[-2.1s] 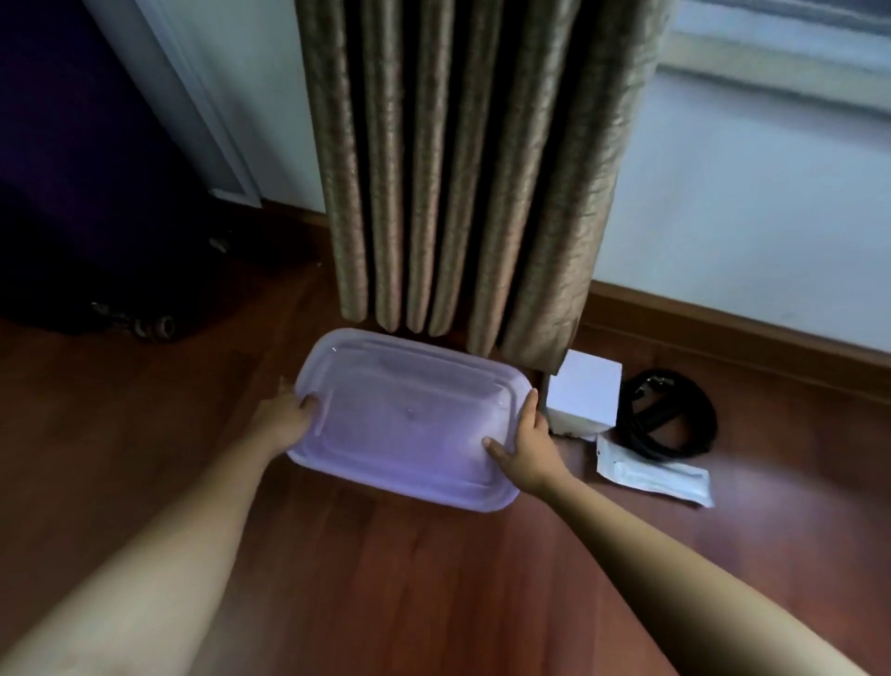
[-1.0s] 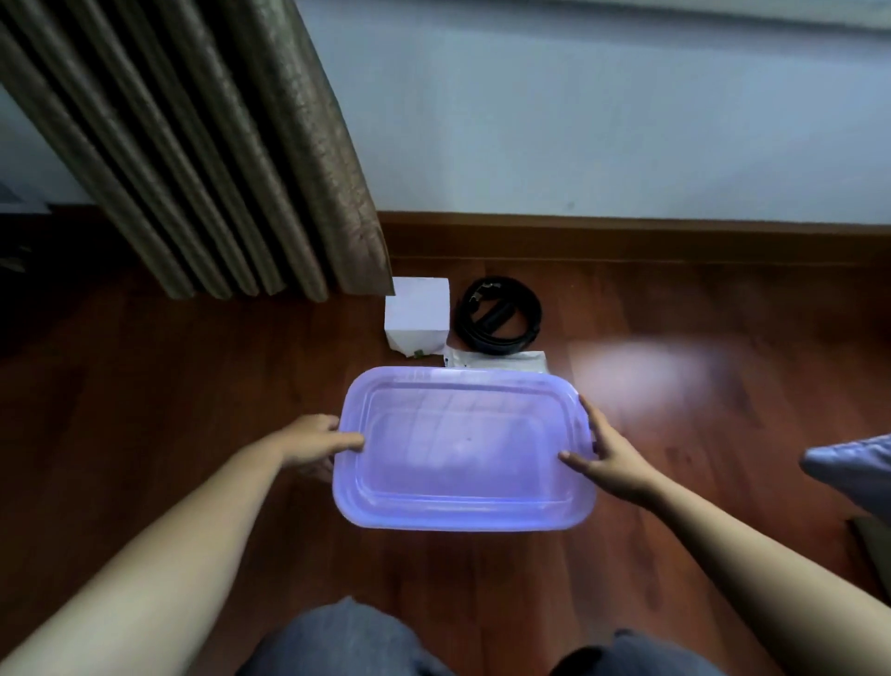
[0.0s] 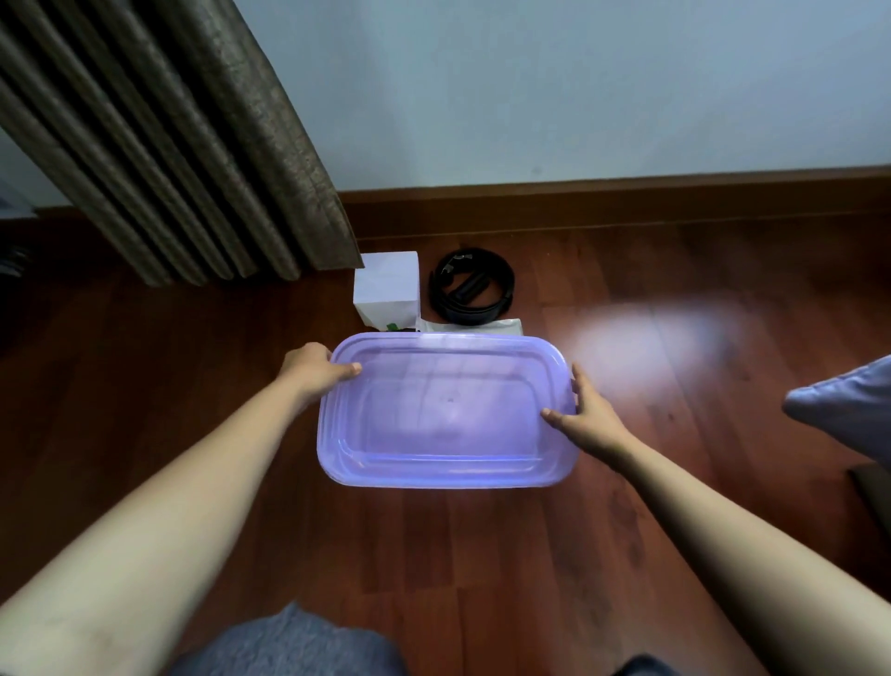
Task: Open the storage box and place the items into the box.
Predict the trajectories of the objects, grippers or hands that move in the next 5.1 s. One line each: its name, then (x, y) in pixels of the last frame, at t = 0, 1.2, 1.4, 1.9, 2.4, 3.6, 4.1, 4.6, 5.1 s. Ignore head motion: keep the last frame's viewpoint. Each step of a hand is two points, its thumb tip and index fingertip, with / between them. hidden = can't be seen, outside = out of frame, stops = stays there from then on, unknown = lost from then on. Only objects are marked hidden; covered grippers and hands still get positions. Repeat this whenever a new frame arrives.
translucent purple lid: (450, 406) (638, 344) (638, 345) (625, 354) stops
small white cardboard box: (387, 290) (387, 290) (387, 290) (387, 290) (387, 290) (392, 286) (406, 287) (466, 301) (463, 402)
left hand: (360, 365)/(337, 378) (384, 376)/(350, 343) (385, 377)/(350, 343) (385, 376)/(350, 343) (385, 379)/(345, 350) (419, 313)/(400, 289) (396, 275)/(387, 282) (416, 295)/(458, 307) (441, 400)/(431, 401)
right hand: (543, 410)/(566, 363) (680, 405)/(695, 397) (684, 403)/(696, 399) (696, 398)/(711, 417) (539, 401)/(559, 352) (569, 418)/(563, 354) (571, 417)/(563, 353) (516, 333)/(505, 334) (460, 404)/(473, 389)

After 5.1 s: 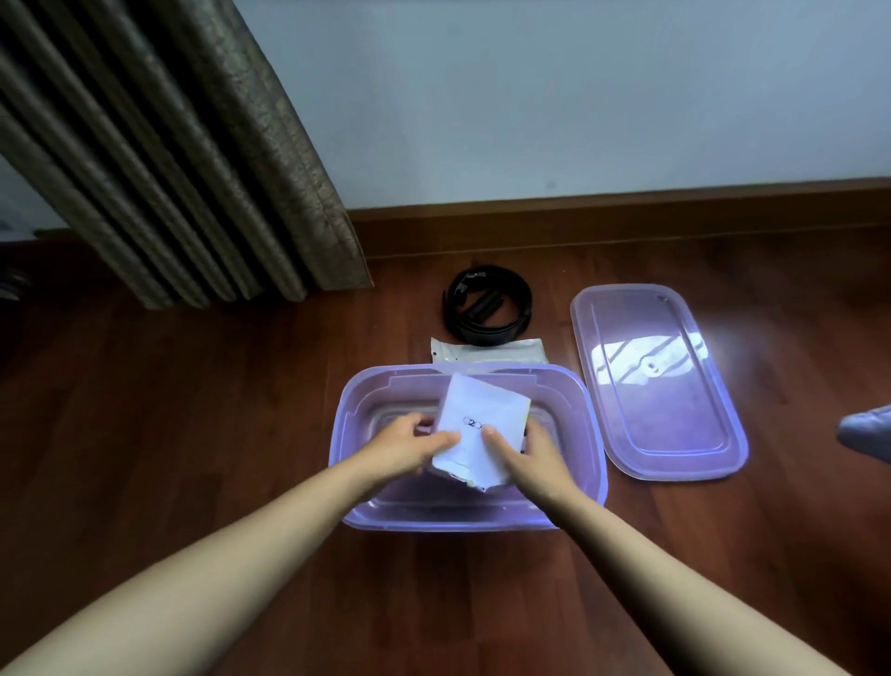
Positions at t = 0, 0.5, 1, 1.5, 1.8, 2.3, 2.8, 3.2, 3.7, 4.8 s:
small white cardboard box: (480, 431) (460, 439) (422, 426) (410, 426) stops
coiled black belt: (487, 304) (487, 304) (487, 304) (487, 304) (490, 302) (490, 303) (509, 272) (506, 319) (537, 349) (531, 375)
left hand: (458, 430)/(445, 430) (476, 442)/(447, 377) (429, 465)/(443, 403) (458, 409)/(451, 360) (458, 295)/(435, 305) (455, 300)/(442, 303) (458, 281)/(457, 298) (453, 316)/(450, 332) (486, 355)/(497, 361) (496, 354)/(477, 372)
right hand: (478, 434)/(491, 416) (552, 421)/(575, 374) (592, 455)/(598, 388) (585, 455)/(592, 389) (584, 459)/(592, 391) (586, 456)/(596, 390) (584, 456)/(594, 390) (627, 329)/(582, 342) (550, 321)/(562, 341) (552, 360)/(563, 368)

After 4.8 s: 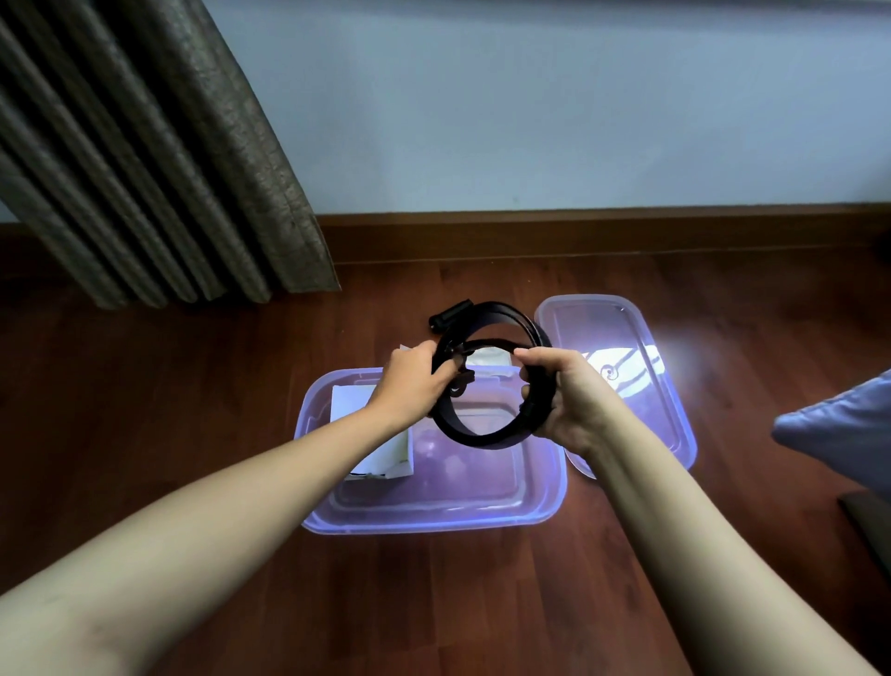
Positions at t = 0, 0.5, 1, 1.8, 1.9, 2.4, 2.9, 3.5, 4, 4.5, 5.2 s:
coiled black belt: (491, 375) (488, 444) (479, 448) stops
small black flashlight: (450, 315) (450, 315) (450, 315) (450, 315) (450, 315) (457, 314) (463, 317) (492, 451) (481, 455) stops
white plastic packet with watch strap: (480, 358) (480, 358) (480, 358) (480, 358) (480, 358) (480, 358) (480, 358) (480, 358) (480, 358) (474, 339) (476, 367)
left hand: (458, 355)/(440, 374) (440, 424)/(436, 425) (465, 422)/(440, 417) (436, 415)/(443, 402) (461, 412)/(455, 409) (450, 327)/(452, 307) (465, 328)/(473, 316) (478, 461)/(485, 453) (445, 357)/(449, 337) (452, 344)/(455, 336) (462, 351)/(462, 363)
right hand: (511, 360)/(521, 367) (559, 407)/(546, 426) (546, 462)/(554, 408) (503, 471)/(518, 433) (508, 477)/(520, 424) (513, 456)/(551, 398) (528, 433)/(549, 393) (532, 436)/(549, 393) (531, 432)/(550, 392) (532, 432)/(550, 391) (581, 366)/(547, 386)

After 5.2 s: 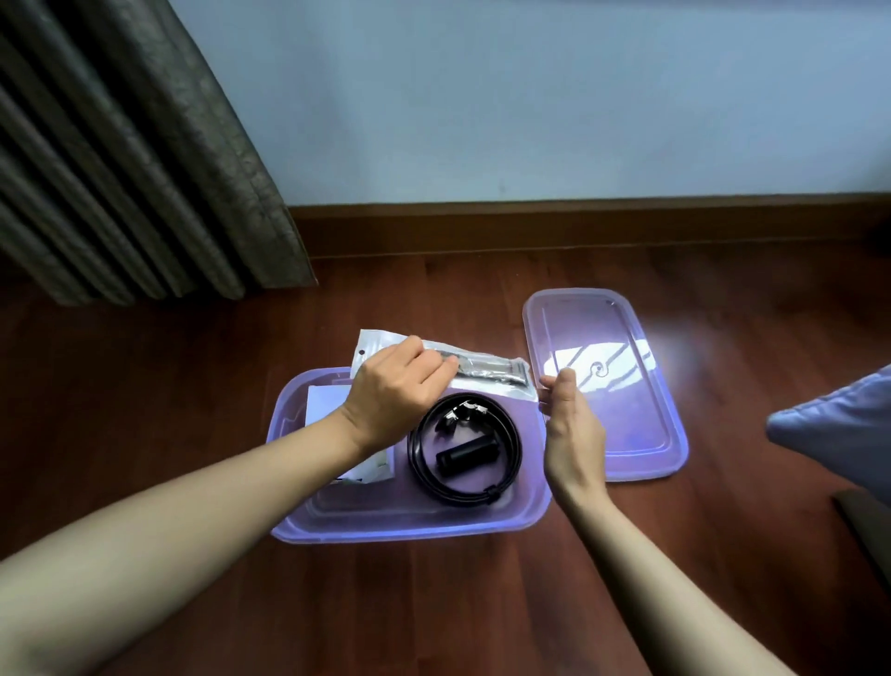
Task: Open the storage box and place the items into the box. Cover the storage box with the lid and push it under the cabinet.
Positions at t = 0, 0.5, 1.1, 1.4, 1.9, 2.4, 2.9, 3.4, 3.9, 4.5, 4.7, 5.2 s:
translucent purple lid: (604, 376) (604, 376) (604, 376) (604, 376) (604, 376) (604, 376) (604, 376) (604, 376) (613, 356) (442, 348) (436, 371) (414, 429)
small white cardboard box: (345, 431) (345, 431) (345, 431) (345, 431) (345, 431) (363, 427) stops
white plastic packet with watch strap: (448, 367) (478, 388) (445, 404) (451, 406) (455, 403) stops
left hand: (439, 349)/(440, 362) (443, 380)/(443, 357) (408, 393)/(411, 374) (403, 424)/(421, 401) (403, 427)/(393, 373) (388, 427)/(366, 389) (385, 429)/(359, 388) (386, 428)/(361, 388) (382, 425)/(361, 386) (267, 270)/(334, 286) (316, 343)/(299, 330) (287, 436)/(274, 411)
right hand: (565, 364)/(530, 385) (538, 405)/(551, 380) (473, 430)/(485, 398) (484, 451)/(479, 403) (477, 466)/(482, 403) (486, 460)/(482, 399) (611, 440)/(642, 474) (594, 447)/(601, 477) (608, 409)/(619, 409) (576, 413)/(552, 396) (550, 424)/(531, 405) (528, 453)/(522, 420)

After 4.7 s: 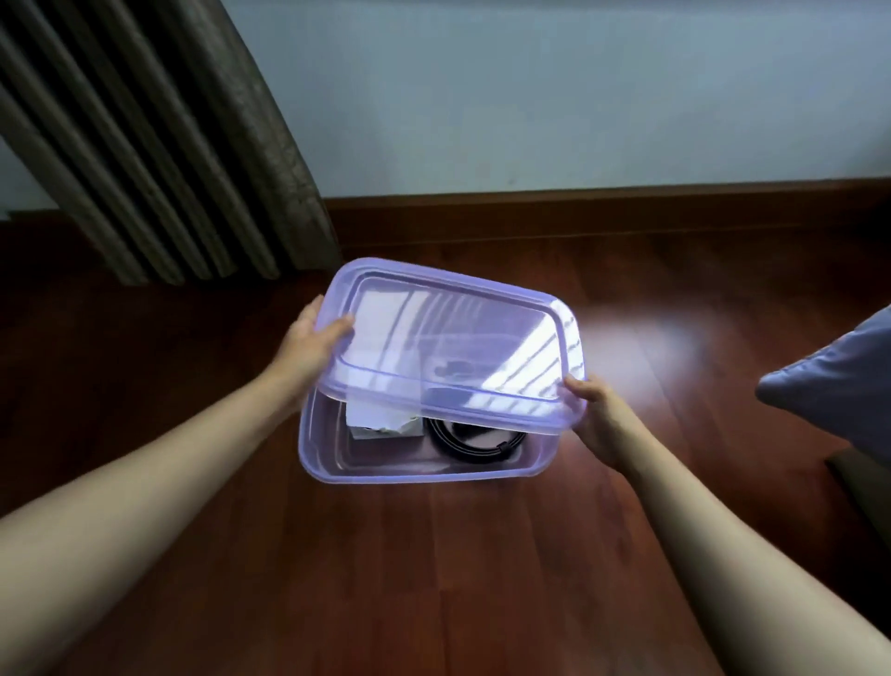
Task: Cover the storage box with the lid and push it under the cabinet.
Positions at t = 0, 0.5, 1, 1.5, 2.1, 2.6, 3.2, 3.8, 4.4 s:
translucent purple storage box: (429, 418) (429, 418) (432, 414) (433, 416) (433, 418) (217, 387) outside (29, 364) (41, 288)
translucent purple lid: (452, 343) (432, 396) (433, 399) (432, 406) (433, 407) (215, 376) outside (16, 350) (32, 275)
left hand: (349, 310)/(332, 302) (322, 394)/(309, 376) (318, 333)/(328, 366) (316, 344)/(320, 384) (334, 380)/(332, 419) (73, 365)/(86, 409) outside outside outside
right hand: (556, 382)/(539, 368) (536, 410)/(530, 383) (535, 342)/(552, 353) (530, 360)/(538, 373) (510, 391)/(517, 403) (302, 351)/(323, 349) (18, 266)/(97, 287) (112, 332)/(161, 341) (94, 317)/(144, 305)

